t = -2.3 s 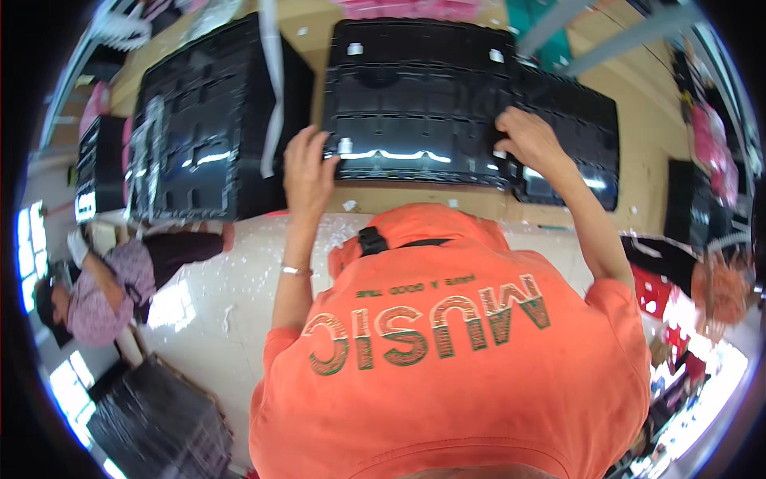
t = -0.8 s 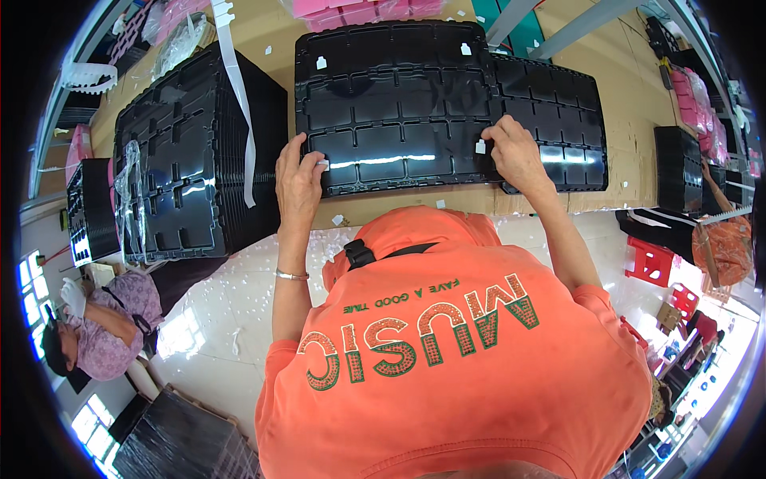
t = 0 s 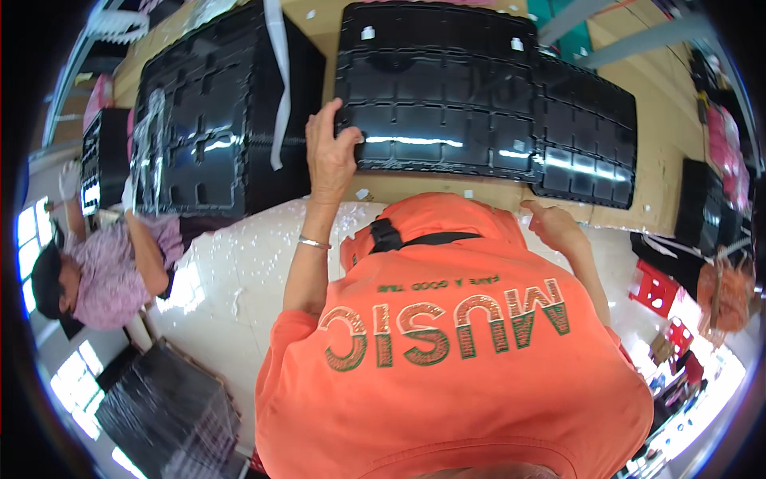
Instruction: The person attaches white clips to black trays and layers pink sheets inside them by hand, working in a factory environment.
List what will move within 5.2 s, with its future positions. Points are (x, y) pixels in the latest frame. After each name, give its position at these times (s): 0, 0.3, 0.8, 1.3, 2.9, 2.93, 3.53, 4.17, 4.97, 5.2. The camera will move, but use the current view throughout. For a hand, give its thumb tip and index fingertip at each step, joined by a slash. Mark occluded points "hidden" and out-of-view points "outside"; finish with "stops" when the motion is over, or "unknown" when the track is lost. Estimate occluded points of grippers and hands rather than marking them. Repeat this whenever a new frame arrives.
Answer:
left hand: (353, 136)/(354, 133) (336, 177)/(340, 173) (363, 37)/(364, 30) (364, 41)/(370, 31) (334, 223)/(328, 214) (331, 221)/(325, 212) (333, 169)/(330, 159) outside outside outside
right hand: (535, 224)/(529, 214) (552, 116)/(550, 110) (523, 49)/(521, 44) (527, 53)/(526, 50) (363, 117)/(359, 109) (362, 119)/(359, 111) (349, 164)/(344, 164) outside outside outside

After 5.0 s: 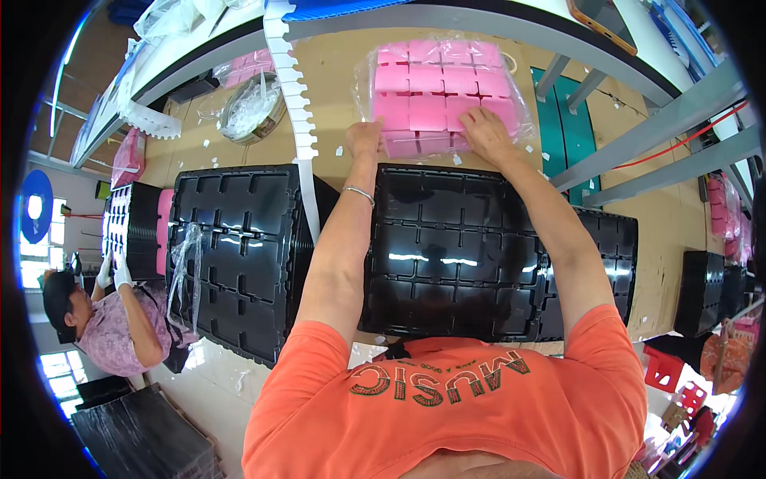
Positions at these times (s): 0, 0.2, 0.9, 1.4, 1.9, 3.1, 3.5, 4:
pink foam sheet: (443, 84) (442, 84) (435, 82) (440, 116) (456, 230) (459, 247) (457, 250) (453, 255)
left hand: (381, 118)/(378, 131) (376, 115)/(368, 120) (373, 91)/(371, 92) (364, 141)/(349, 126) (380, 285)/(367, 254) (510, 239)/(526, 225) (505, 244)/(517, 226) (362, 288)/(359, 272)
right hand: (464, 135)/(463, 117) (465, 136)/(464, 114) (467, 112)/(464, 103) (518, 153)/(505, 139) (538, 281)/(527, 267) (524, 313)/(517, 301) (534, 331)/(527, 318) (518, 326)/(520, 319)

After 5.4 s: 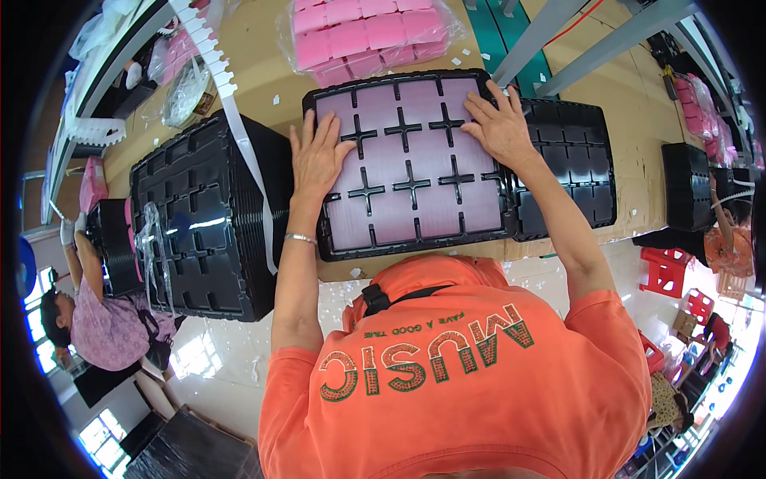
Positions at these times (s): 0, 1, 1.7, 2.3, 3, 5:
black plastic tray: (409, 162) (409, 162) (409, 162) (405, 154) (608, 191) (549, 172)
white strip of adhesive tabs: (233, 114) (233, 114) (233, 114) (233, 114) (233, 114) (262, 84)
left hand: (354, 141)/(335, 120) (334, 156)/(316, 137) (346, 229)/(332, 212) (305, 167)/(306, 164) (541, 163)/(542, 162) (268, 113)/(259, 106)
right hand: (464, 127)/(471, 104) (492, 127)/(494, 104) (496, 200)/(496, 179) (516, 123)/(516, 124) (664, 191)/(657, 178) (366, 69)/(361, 61)

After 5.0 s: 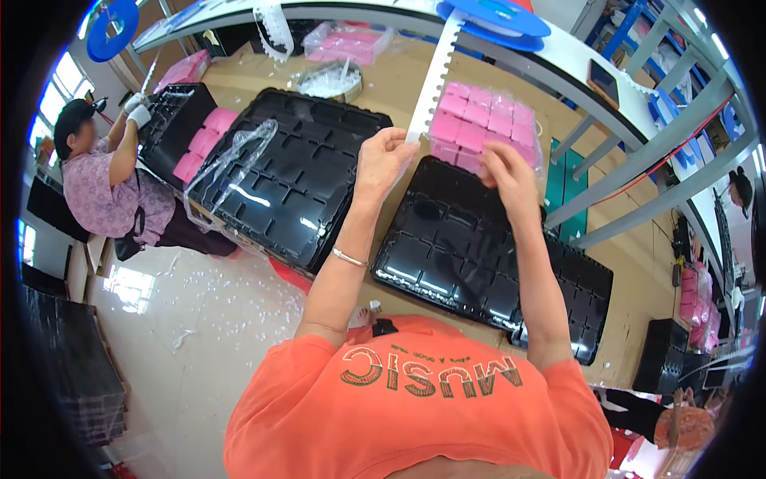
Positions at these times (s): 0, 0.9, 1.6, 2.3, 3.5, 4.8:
white strip of adhesive tabs: (419, 122) (404, 123) (414, 122) (410, 137) (390, 111) (376, 122)
small white tab: hidden hidden (416, 118) (401, 254) stops
left hand: (414, 143)/(409, 134) (401, 133)/(404, 134) (410, 137)/(412, 139) (398, 116)/(400, 116) (396, 120)/(400, 125) (380, 137)/(371, 127)
right hand: (493, 158)/(489, 153) (439, 181)/(443, 180) (422, 118)/(423, 127) (406, 252)/(412, 240) (529, 226)/(532, 223) (513, 283)/(518, 280)

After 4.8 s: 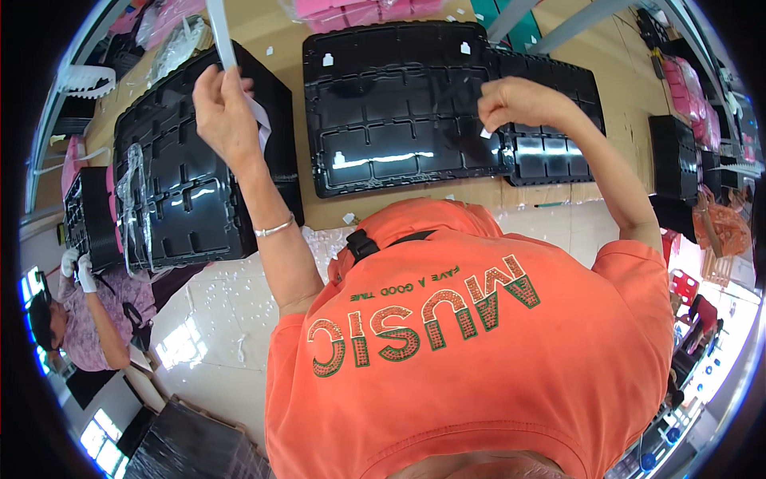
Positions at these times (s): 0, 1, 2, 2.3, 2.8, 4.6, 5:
white strip of adhesive tabs: (226, 54) (256, 84) stops
small white tab: (486, 133) (486, 148) (486, 148) (487, 150) (485, 150) hidden (495, 151)
left hand: (232, 68)/(219, 65) (312, 173)/(296, 161) (337, 167)/(335, 161) (337, 162)/(334, 159) (336, 160)/(335, 158) (337, 249)/(342, 240) (337, 255)/(339, 241)
right hand: (487, 130)/(491, 123) (487, 144)/(491, 135) (500, 146)/(493, 139) (489, 143)/(490, 140) (504, 200)/(506, 199) (495, 156)/(498, 154) (502, 155)/(501, 150)

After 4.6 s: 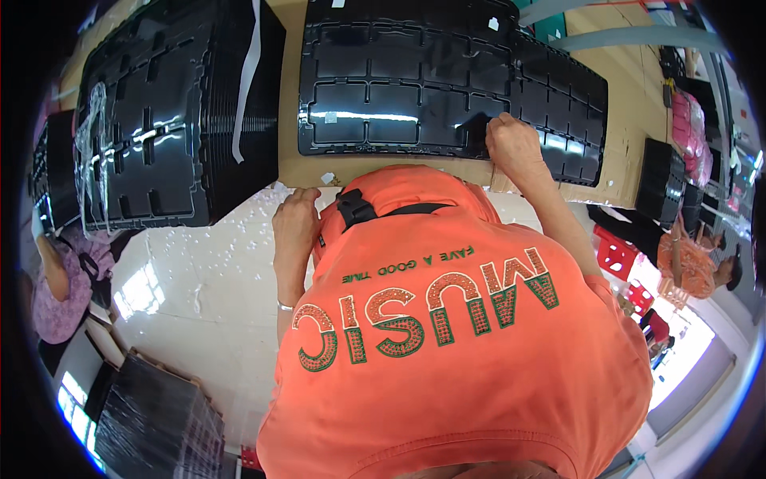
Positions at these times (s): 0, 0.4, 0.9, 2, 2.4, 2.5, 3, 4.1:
white strip of adhesive tabs: (251, 60) (251, 60) (251, 60) (251, 60) (251, 60) (251, 60) (251, 60) outside
left hand: (307, 207)/(314, 197) (307, 212)/(311, 197) (307, 208)/(313, 195) (299, 204)/(307, 191) (300, 203)/(310, 192) (301, 202)/(311, 189) (305, 27)/(302, 8) outside
right hand: (493, 135)/(496, 134) (501, 135)/(500, 130) (494, 135)/(498, 133) (518, 194)/(524, 188) (516, 195)/(521, 189) (512, 199)/(516, 190) (505, 171)/(505, 163) outside

